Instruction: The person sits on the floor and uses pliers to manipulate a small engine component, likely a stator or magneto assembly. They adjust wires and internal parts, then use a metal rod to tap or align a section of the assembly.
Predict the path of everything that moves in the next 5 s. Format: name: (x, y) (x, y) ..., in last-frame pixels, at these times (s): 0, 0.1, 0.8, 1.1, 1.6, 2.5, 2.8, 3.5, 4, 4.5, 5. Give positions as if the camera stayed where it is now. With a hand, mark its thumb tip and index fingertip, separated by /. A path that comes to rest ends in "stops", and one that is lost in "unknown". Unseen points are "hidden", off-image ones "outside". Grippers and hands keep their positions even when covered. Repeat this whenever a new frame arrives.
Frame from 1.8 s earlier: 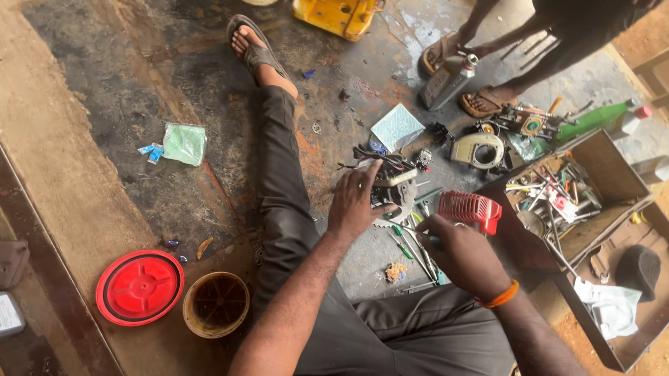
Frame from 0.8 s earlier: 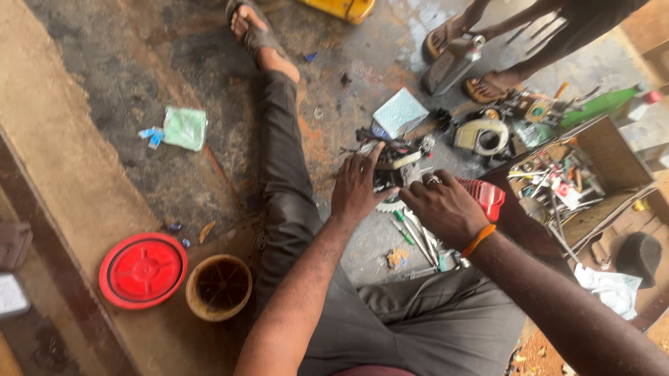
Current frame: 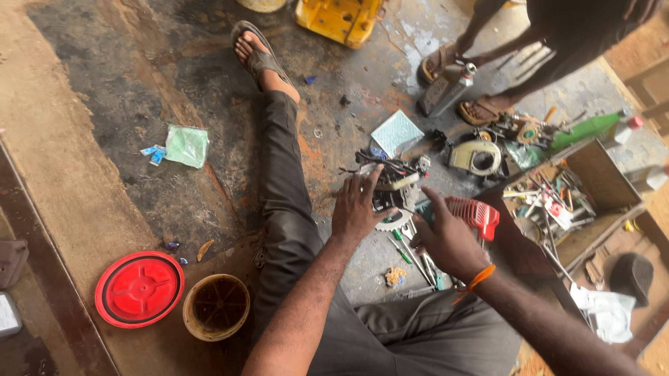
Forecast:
T-wrench with green handle: (420, 212) (418, 218) (417, 214) (422, 212) (431, 209) (421, 207) (417, 206) hidden hidden hidden (445, 185)
left hand: (406, 208)/(384, 152) (406, 208)/(384, 152) (406, 207)/(385, 150) (404, 207)/(385, 152) (406, 207)/(384, 154) (400, 207)/(381, 158) (404, 206)/(383, 160) (402, 208)/(383, 158) (401, 211)/(382, 169) (403, 216)/(384, 171) (410, 212)/(388, 165)
right hand: (412, 224)/(423, 196) (405, 224)/(433, 176) (425, 233)/(423, 200) (413, 245)/(415, 195) (414, 225)/(429, 192) (407, 218)/(410, 208) (404, 207)/(418, 205) (449, 228)/(443, 213) (445, 202)/(452, 197) (443, 198)/(442, 189) (420, 191)/(442, 152)

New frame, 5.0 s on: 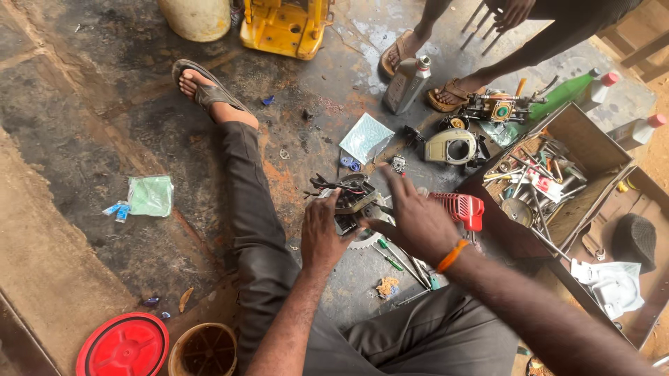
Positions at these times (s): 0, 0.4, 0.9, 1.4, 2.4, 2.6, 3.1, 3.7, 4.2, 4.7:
thin metal rod: hidden hidden hidden hidden hidden hidden hidden (326, 298) (325, 303) (376, 297)
T-wrench with green handle: (384, 211) (374, 199) hidden hidden (415, 263) (408, 261) (432, 279) (432, 279) hidden hidden
left hand: (367, 229)/(335, 186) (369, 230)/(336, 184) (370, 228)/(334, 187) (369, 229)/(336, 186) (313, 268)/(281, 237) (290, 315)/(241, 284) (365, 299)/(351, 274) (332, 307)/(341, 306) (324, 300)/(327, 301) (365, 290)/(376, 293)
right hand: (364, 216)/(381, 170) (358, 203)/(357, 193) (388, 187)/(403, 170) (389, 224)/(384, 214) (428, 253)/(427, 254) (422, 250)/(421, 250) (396, 267)/(390, 262) (491, 321)/(517, 318) (466, 359)/(473, 348) (468, 342)/(462, 337)

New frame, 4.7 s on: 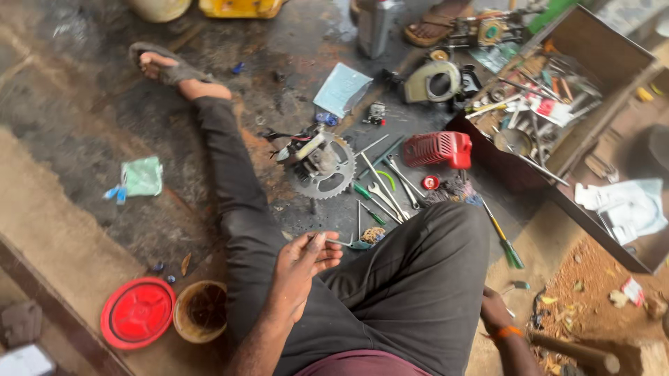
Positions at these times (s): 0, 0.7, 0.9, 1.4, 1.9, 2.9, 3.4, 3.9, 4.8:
small engine block with finned cylinder and wires: (311, 155) (311, 155) (311, 155) (311, 155) (307, 153) (258, 245) (261, 255) (258, 254) (264, 258)
pliers with pink handles: (442, 271) (397, 268) (393, 267) (400, 260) (409, 294) (359, 279) (338, 274) (331, 271) (351, 283)
thin metal rod: (334, 241) (339, 241) (337, 243) (352, 229) (370, 254) (304, 265) (294, 266) (289, 264) hidden
left hand: (320, 235)/(336, 238) (324, 233)/(342, 239) (327, 235)/(344, 242) (295, 175)/(286, 165) (335, 124)/(294, 143) (256, 250)/(221, 249) (258, 260)/(225, 259) (255, 258)/(224, 259) (276, 261)/(221, 258)
right hand: (463, 283)/(461, 280) (405, 297)/(401, 278) (395, 292)/(394, 270) (399, 283)/(407, 270) (404, 316)/(413, 300) (370, 296)/(370, 269) (347, 294)/(347, 266) (345, 292)/(345, 264) (359, 290)/(364, 276)

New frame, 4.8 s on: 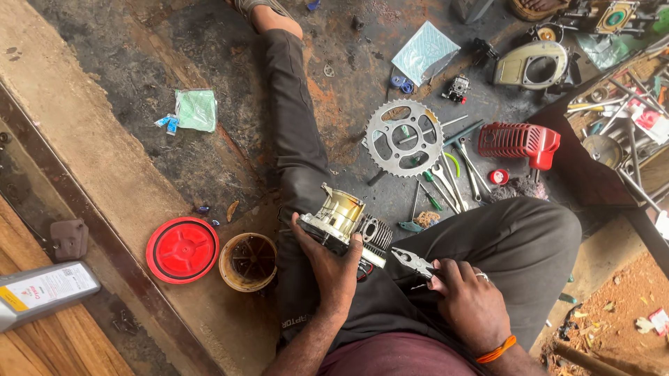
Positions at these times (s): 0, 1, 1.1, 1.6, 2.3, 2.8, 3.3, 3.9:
small engine block with finned cylinder and wires: (346, 229) (341, 233) (347, 235) (349, 294) (370, 297) (371, 308) (367, 304) (349, 290)
pliers with pink handles: (424, 270) (420, 281) (421, 286) (436, 326) (449, 323) (450, 322) (445, 308) (479, 288)
left hand: (360, 236)/(293, 218) (349, 241)/(291, 218) (354, 244)/(295, 220) (304, 270)/(308, 278) (377, 280)/(363, 275) (378, 306)/(341, 300) (364, 292)/(357, 285) (331, 251)/(347, 267)
right hand: (432, 280)/(439, 266) (421, 299)/(435, 289) (418, 308)/(429, 300) (451, 336)/(448, 309) (461, 339)/(460, 314) (461, 334)/(462, 313) (457, 327)/(451, 282) (481, 307)/(466, 296)

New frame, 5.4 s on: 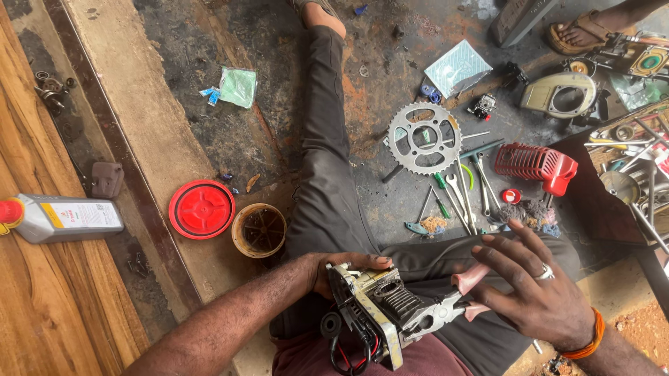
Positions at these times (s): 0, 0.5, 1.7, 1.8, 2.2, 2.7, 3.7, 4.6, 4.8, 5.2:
small engine block with finned cylinder and wires: (374, 308) (389, 340) (383, 350) (382, 350) (385, 349) (387, 350) (382, 339) (367, 296) (372, 301) (381, 325)
pliers with pink handles: (450, 304) (477, 340) (469, 348) (468, 345) (468, 347) (461, 353) (453, 346) (468, 325) (509, 321) (478, 325)
thin metal rod: hidden hidden hidden hidden hidden hidden hidden (437, 315) (483, 310) (435, 332)
left hand: (384, 258)/(386, 290) (377, 297)/(385, 316) (377, 306)/(387, 324) (378, 305)/(385, 325) (377, 306)/(384, 326) (376, 315)/(380, 323) (372, 317)/(368, 314) (357, 285)/(355, 275) (360, 288)/(363, 279) (368, 323)/(377, 293)
right hand: (471, 309)/(477, 286) (477, 280)/(502, 276) (464, 288)/(478, 284) (464, 285)/(479, 282) (464, 294)/(476, 291) (439, 325)/(452, 316) (426, 357)/(443, 304) (451, 341)/(459, 305) (471, 324)/(482, 305) (460, 318)/(471, 297)

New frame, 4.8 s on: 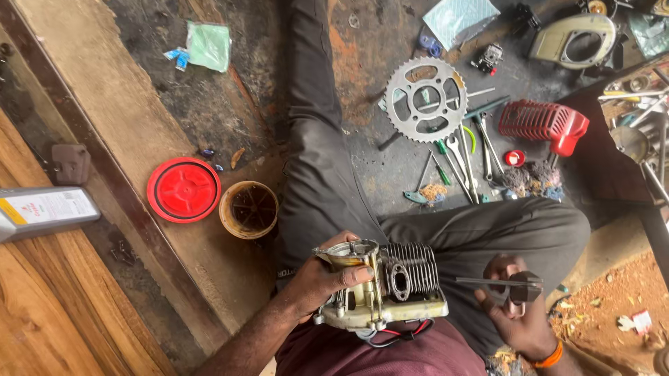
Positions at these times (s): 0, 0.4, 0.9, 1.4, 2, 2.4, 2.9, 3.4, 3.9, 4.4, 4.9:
small engine block with finned cylinder and wires: (378, 285) (391, 313) (394, 315) (394, 311) (396, 315) (396, 318) (400, 320) (407, 324) (422, 343) (422, 359) (419, 356)
pliers with pink handles: (518, 291) (489, 300) (485, 301) (481, 298) (493, 308) (493, 314) (499, 315) (501, 319) (498, 338) (495, 353) (485, 344)
thin metal rod: (491, 281) (443, 308) (438, 309) (437, 310) (441, 331) (435, 338) (439, 342) (447, 345) (461, 365) outside (460, 358)
left hand: (366, 273)/(367, 260) (378, 313)/(384, 277) (383, 317)/(388, 280) (381, 308)/(392, 281) (384, 318)/(398, 287) (382, 322)/(400, 291) (386, 325)/(405, 295) (398, 328)/(403, 302) (413, 369)/(410, 327) outside/(409, 342) outside/(407, 332)
right hand: (478, 295)/(490, 277) (469, 293)/(482, 271) (466, 290)/(483, 271) (459, 278)/(478, 262) (475, 269)/(497, 258) (477, 269)/(499, 264) (483, 263)/(509, 260) (488, 259)/(512, 259) (467, 295)/(484, 288) (455, 320)/(472, 311) (449, 327)/(464, 309)

